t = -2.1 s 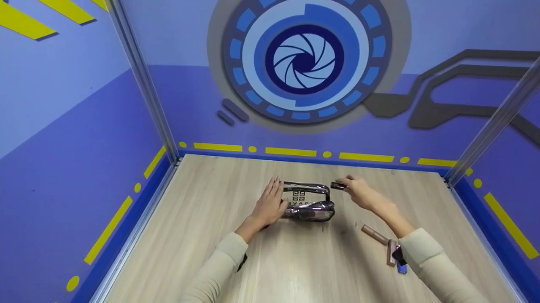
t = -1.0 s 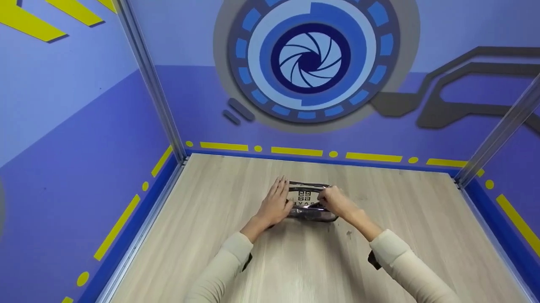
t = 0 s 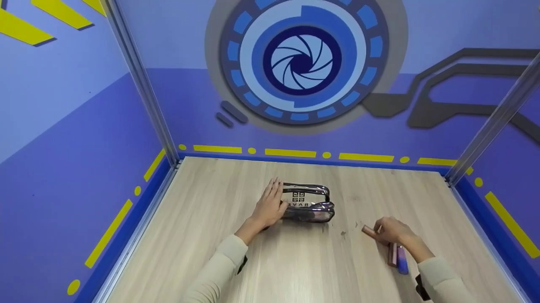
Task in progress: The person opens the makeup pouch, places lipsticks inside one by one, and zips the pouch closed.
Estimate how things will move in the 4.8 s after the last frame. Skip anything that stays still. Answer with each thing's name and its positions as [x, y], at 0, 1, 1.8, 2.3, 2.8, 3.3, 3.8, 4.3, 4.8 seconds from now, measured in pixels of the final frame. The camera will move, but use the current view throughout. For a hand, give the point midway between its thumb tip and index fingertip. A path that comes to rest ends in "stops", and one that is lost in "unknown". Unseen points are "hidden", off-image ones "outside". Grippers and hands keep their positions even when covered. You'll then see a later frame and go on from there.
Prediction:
slim beige-pink lipstick tube: [375, 235] [366, 215] [324, 197] hidden hidden hidden hidden hidden hidden
metallic rose-gold lipstick: [392, 254] [392, 254] [392, 254] [392, 254] [392, 254] [392, 254] [392, 253] [393, 253] [376, 234]
right hand: [375, 237] [371, 221] [328, 199] [320, 201] [328, 199] [370, 213] [395, 247] [387, 246] [373, 234]

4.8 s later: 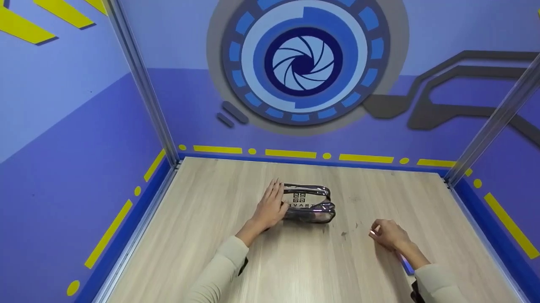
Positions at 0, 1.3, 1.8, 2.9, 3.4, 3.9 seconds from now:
metallic rose-gold lipstick: [376, 235] [312, 195] [302, 207] [302, 214] stops
right hand: [373, 235] [312, 198] [308, 207] [398, 240] [398, 256] unknown

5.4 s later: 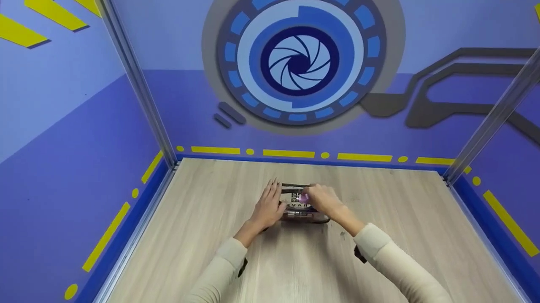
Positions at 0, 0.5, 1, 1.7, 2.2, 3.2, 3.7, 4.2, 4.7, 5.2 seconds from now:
right hand: [306, 202] [304, 203] [309, 198] [333, 207] [333, 213] [335, 210] [332, 200] [324, 198] [316, 198] [329, 192]

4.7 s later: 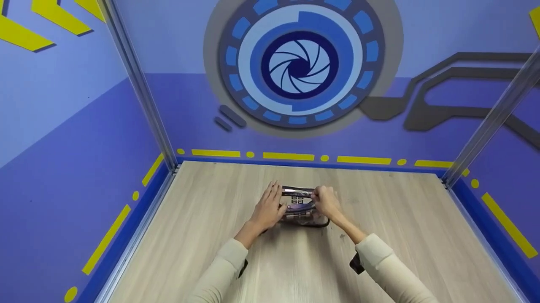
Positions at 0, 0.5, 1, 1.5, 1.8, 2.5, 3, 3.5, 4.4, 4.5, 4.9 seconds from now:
left hand: [286, 197] [286, 196] [290, 198] [314, 205] [316, 206] [317, 208] [316, 207] [313, 204] [295, 201] stops
right hand: [316, 201] [329, 194] [333, 204] [332, 209] [329, 210] [329, 211] [330, 211] [328, 215] [329, 216] [329, 215] [329, 204]

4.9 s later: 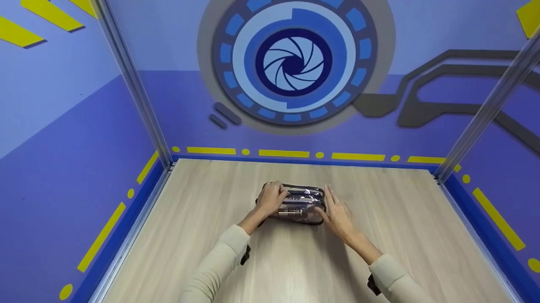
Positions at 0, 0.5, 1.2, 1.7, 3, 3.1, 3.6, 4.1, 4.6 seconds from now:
left hand: [286, 195] [285, 196] [263, 194] [266, 193] [262, 200] [262, 202] [263, 206] [265, 199] [276, 193]
right hand: [323, 200] [314, 201] [314, 201] [309, 192] [308, 194] [308, 194] [307, 193] [318, 193] [325, 213]

